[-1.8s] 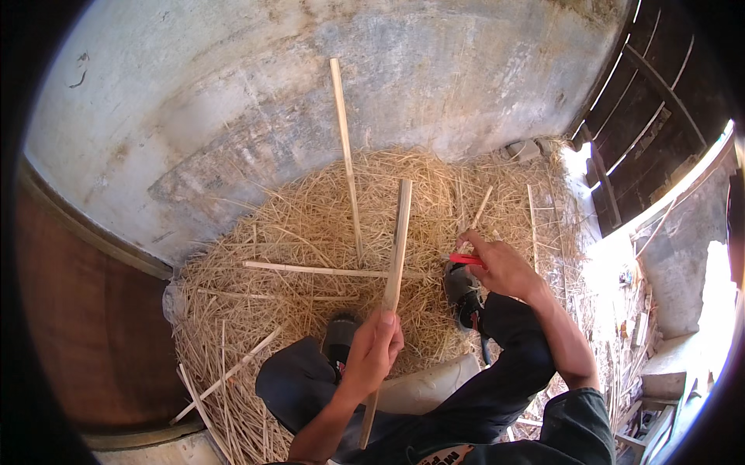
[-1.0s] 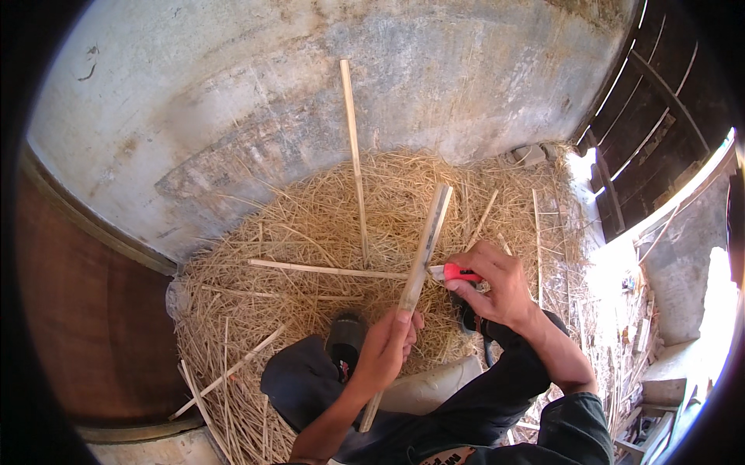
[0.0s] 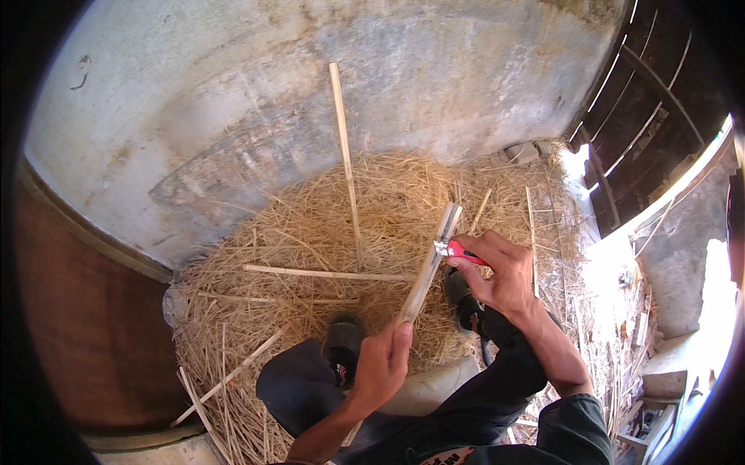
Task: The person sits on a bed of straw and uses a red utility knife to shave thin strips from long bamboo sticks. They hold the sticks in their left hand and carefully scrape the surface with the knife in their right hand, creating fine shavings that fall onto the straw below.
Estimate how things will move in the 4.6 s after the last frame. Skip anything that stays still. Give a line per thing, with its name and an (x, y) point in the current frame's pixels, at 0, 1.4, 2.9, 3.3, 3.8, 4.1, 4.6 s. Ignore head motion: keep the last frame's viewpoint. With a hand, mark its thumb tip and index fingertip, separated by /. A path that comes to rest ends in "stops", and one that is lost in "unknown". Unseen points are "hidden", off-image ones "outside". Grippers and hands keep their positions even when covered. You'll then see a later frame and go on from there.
split bamboo stick: (406, 317) (402, 317) (407, 321) (403, 323) (406, 311) (405, 313) (419, 334)
red utility knife: (464, 253) (447, 269) (464, 253) (516, 216) (434, 292) (437, 284) (504, 210)
left hand: (406, 325)/(407, 344) (406, 324)/(403, 323) (409, 324)/(415, 314) (403, 327)/(418, 328) (401, 318)/(415, 323) (401, 321)/(410, 327) (414, 338)/(423, 346)
right hand: (452, 259)/(456, 243) (438, 281)/(444, 262) (461, 247)/(462, 234) (505, 214)/(508, 205) (425, 301)/(427, 283) (427, 292)/(430, 275) (495, 206)/(495, 198)

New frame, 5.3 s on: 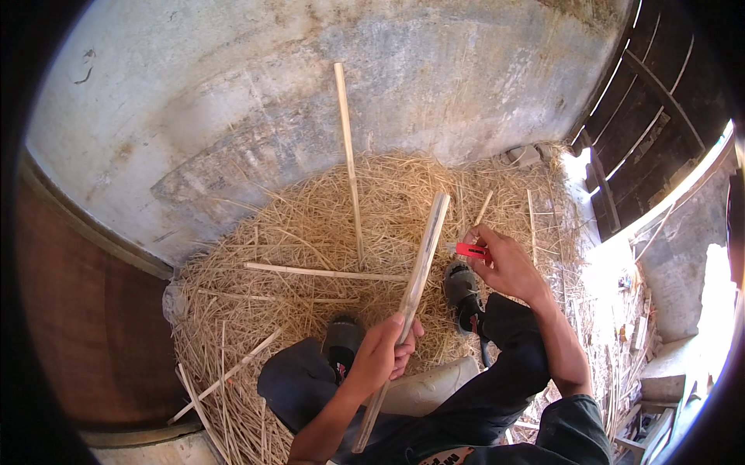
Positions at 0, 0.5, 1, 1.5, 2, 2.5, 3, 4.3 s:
split bamboo stick: (407, 314) (403, 306) (402, 305) (404, 305) (406, 305) (405, 308) (408, 307) (425, 336)
red utility knife: (471, 250) (458, 262) (463, 276) (463, 276) (456, 275) (437, 294) (440, 294) (531, 206)
right hand: (471, 258)/(473, 242) (449, 266)/(451, 254) (459, 279)/(453, 266) (460, 277)/(453, 262) (446, 285)/(448, 265) (430, 303)/(433, 285) (432, 302)/(435, 283) (517, 208)/(520, 199)

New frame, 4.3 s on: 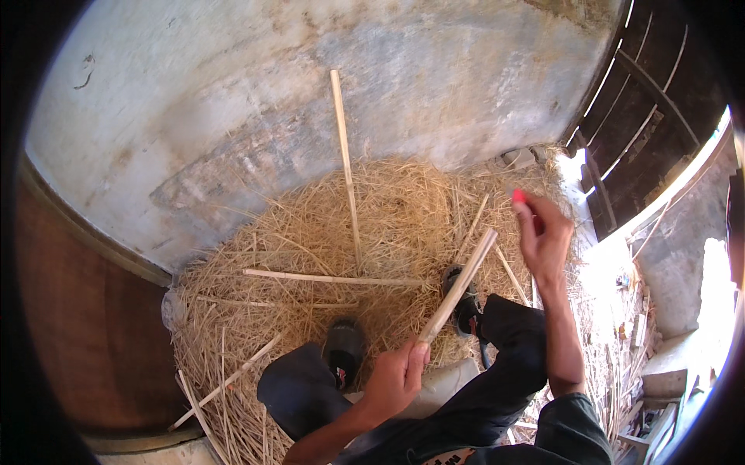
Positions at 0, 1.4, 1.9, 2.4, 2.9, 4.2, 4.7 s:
split bamboo stick: (425, 337) (411, 328) (407, 325) (403, 318) (418, 336) (407, 313) (415, 313)
red utility knife: (526, 207) (472, 248) (468, 262) (431, 296) (495, 214) (472, 237) (469, 253)
left hand: (418, 341)/(421, 357) (409, 335)/(411, 342) (408, 332)/(413, 338) (407, 327)/(403, 323) (414, 347)/(413, 342) (400, 309)/(412, 343) (404, 312)/(419, 341)
right hand: (513, 209)/(515, 200) (458, 261)/(461, 248) (460, 268)/(461, 254) (428, 306)/(425, 288) (482, 226)/(484, 213) (457, 245)/(458, 233) (452, 262)/(449, 240)

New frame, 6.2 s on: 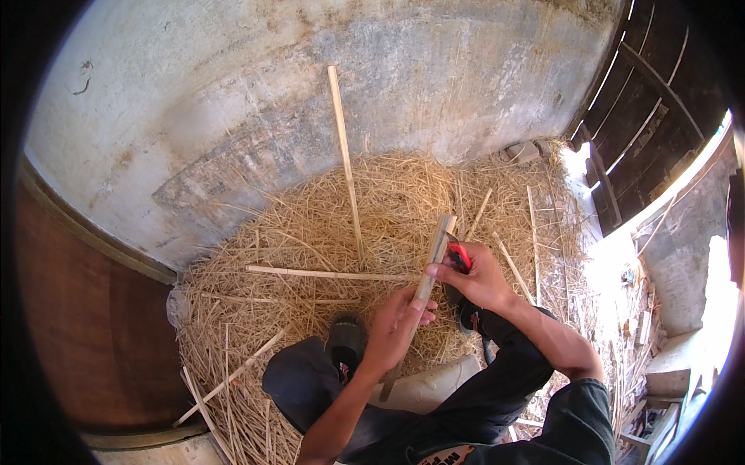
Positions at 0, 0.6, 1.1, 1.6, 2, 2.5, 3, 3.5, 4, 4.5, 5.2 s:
split bamboo stick: (419, 302) (431, 287) (430, 298) (422, 339) (421, 341) (414, 349) (407, 359) (401, 367) (380, 362) (408, 345) (394, 383)
red utility knife: (459, 253) (497, 230) (529, 265) (467, 335) (461, 338) (454, 343) (468, 324) (478, 303) (507, 269) (450, 335) (546, 247)
left hand: (415, 298)/(425, 294) (424, 300)/(433, 298) (425, 317)/(434, 317) (418, 356)/(415, 364) (420, 357)/(414, 367) (412, 366)/(405, 379) (405, 372)/(399, 386) (400, 382)/(394, 393) (381, 373)/(381, 389) (401, 363)/(401, 381) (391, 393)/(392, 408)
right hand: (429, 268)/(437, 270) (462, 236)/(461, 236) (522, 271)/(516, 262) (451, 344)/(459, 322) (446, 346)/(452, 326) (442, 351)/(448, 332) (456, 324)/(465, 305) (466, 309)/(474, 290) (495, 271)/(500, 257) (438, 343)/(446, 325) (524, 251)/(529, 237)

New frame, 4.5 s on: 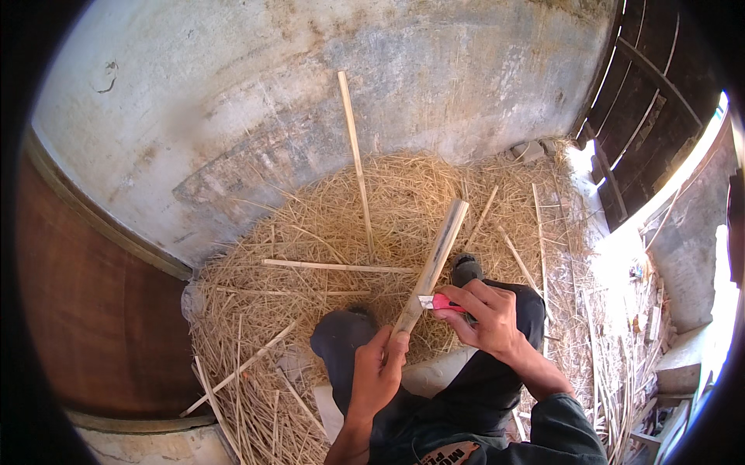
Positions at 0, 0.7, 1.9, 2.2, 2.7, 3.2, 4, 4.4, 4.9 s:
split bamboo stick: (410, 315) (397, 357) (397, 364) (373, 344) (408, 318) (404, 316) (402, 293) (397, 303) (385, 331)
red utility knife: (448, 305) (535, 220) (510, 213) (501, 200) (473, 230) (485, 224) (438, 271) (437, 273) (479, 208)
left hand: (402, 332)/(403, 352) (394, 365)/(394, 383) (391, 370)/(387, 386) (373, 354)/(375, 370) (409, 317)/(408, 316) (412, 317)/(412, 317) (404, 309)/(401, 312) (400, 322)/(399, 328) (384, 344)/(395, 351)
right hand: (438, 313)/(444, 294) (515, 225)/(519, 212) (499, 213)/(502, 203) (483, 205)/(487, 191) (444, 239)/(433, 237) (462, 221)/(450, 228) (429, 281)/(432, 262) (434, 271)/(435, 257) (473, 210)/(477, 200)

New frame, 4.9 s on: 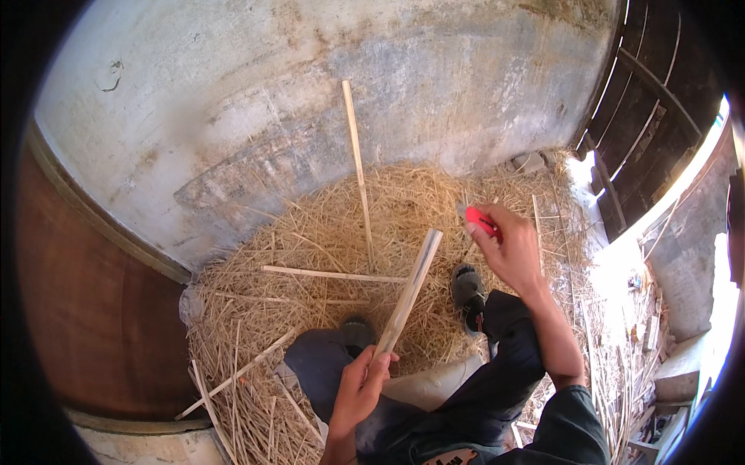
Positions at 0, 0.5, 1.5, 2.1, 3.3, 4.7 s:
split bamboo stick: (385, 342) (398, 314) (383, 334) (397, 323) (390, 332) (411, 315)
red utility knife: (481, 222) (437, 286) (465, 249) (435, 286) (470, 279) (471, 245)
left hand: (385, 354)/(395, 362) (394, 329)/(400, 335) (377, 343)/(395, 350) (395, 336)/(397, 336) (378, 341)/(401, 351) (408, 326)/(408, 309)
right hand: (474, 224)/(478, 214) (429, 295)/(430, 278) (454, 253)/(457, 241) (428, 297)/(430, 280) (472, 294)/(472, 278) (469, 247)/(458, 237)

